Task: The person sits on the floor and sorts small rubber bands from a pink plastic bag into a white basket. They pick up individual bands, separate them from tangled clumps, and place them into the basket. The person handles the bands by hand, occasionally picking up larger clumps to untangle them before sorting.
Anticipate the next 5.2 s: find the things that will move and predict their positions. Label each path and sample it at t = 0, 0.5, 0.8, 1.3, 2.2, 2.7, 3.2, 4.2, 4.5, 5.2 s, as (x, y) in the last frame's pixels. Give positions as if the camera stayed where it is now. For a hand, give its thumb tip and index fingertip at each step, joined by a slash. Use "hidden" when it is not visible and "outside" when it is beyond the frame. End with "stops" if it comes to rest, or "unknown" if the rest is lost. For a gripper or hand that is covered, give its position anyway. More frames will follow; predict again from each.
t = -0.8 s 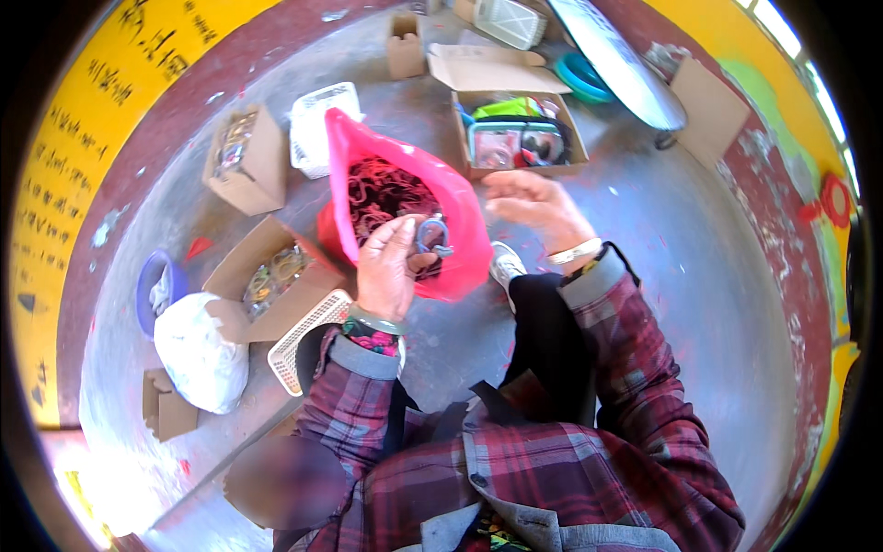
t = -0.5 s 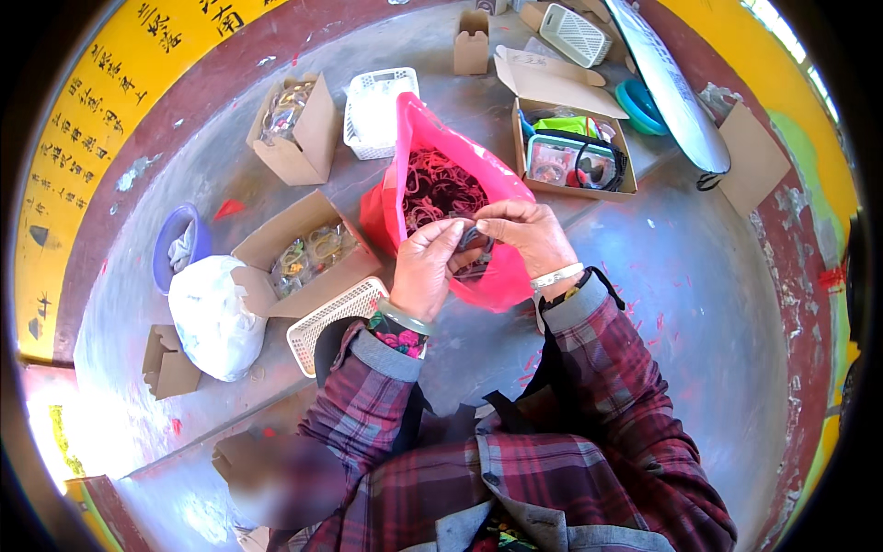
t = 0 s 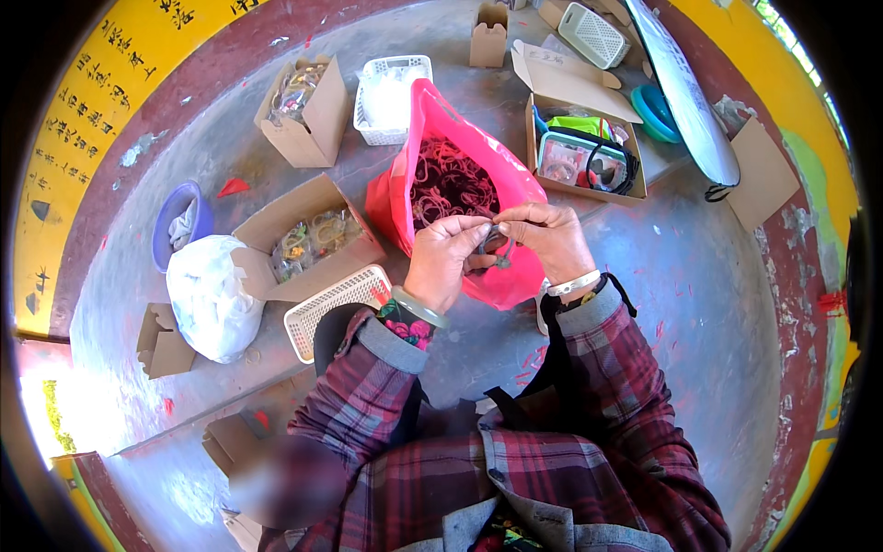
small clear packet with blue band: (494, 247) (494, 251) (494, 253) (491, 238) (492, 246) (495, 241) (452, 236) hidden hidden hidden
stack of small clear zip bags with red strip: hidden hidden hidden hidden hidden hidden hidden (353, 315) (353, 315) (380, 308)
left hand: (481, 226)/(491, 224) (476, 225)/(492, 224) (472, 224)/(490, 221) (474, 218)/(488, 217) (488, 227)/(492, 232) (485, 224)/(495, 226) (429, 222)/(433, 219) (249, 256)/(250, 269) (311, 322)/(309, 331) (375, 320)/(362, 297)
right hand: (504, 227)/(498, 220) (513, 232)/(498, 224) (517, 233)/(498, 228) (512, 216)/(504, 213) (501, 226)/(502, 226) (513, 223)/(507, 223) (515, 207)/(505, 210) (497, 217)/(491, 223) (505, 217)/(499, 223) (497, 247)/(494, 250)

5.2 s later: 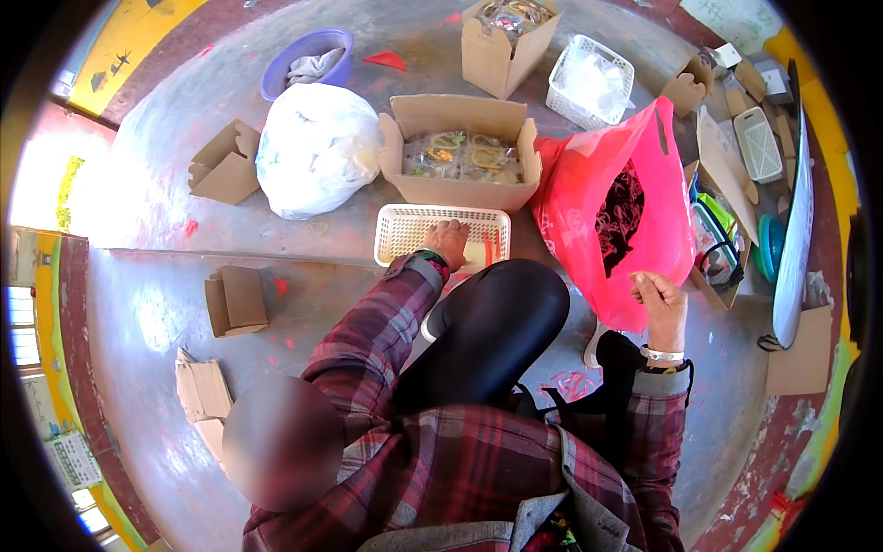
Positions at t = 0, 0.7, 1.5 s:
stack of small clear zip bags with red strip: (475, 253) (461, 232) (466, 240)
left hand: (464, 260)/(464, 233) (450, 243)/(442, 223) (447, 231)/(443, 233)

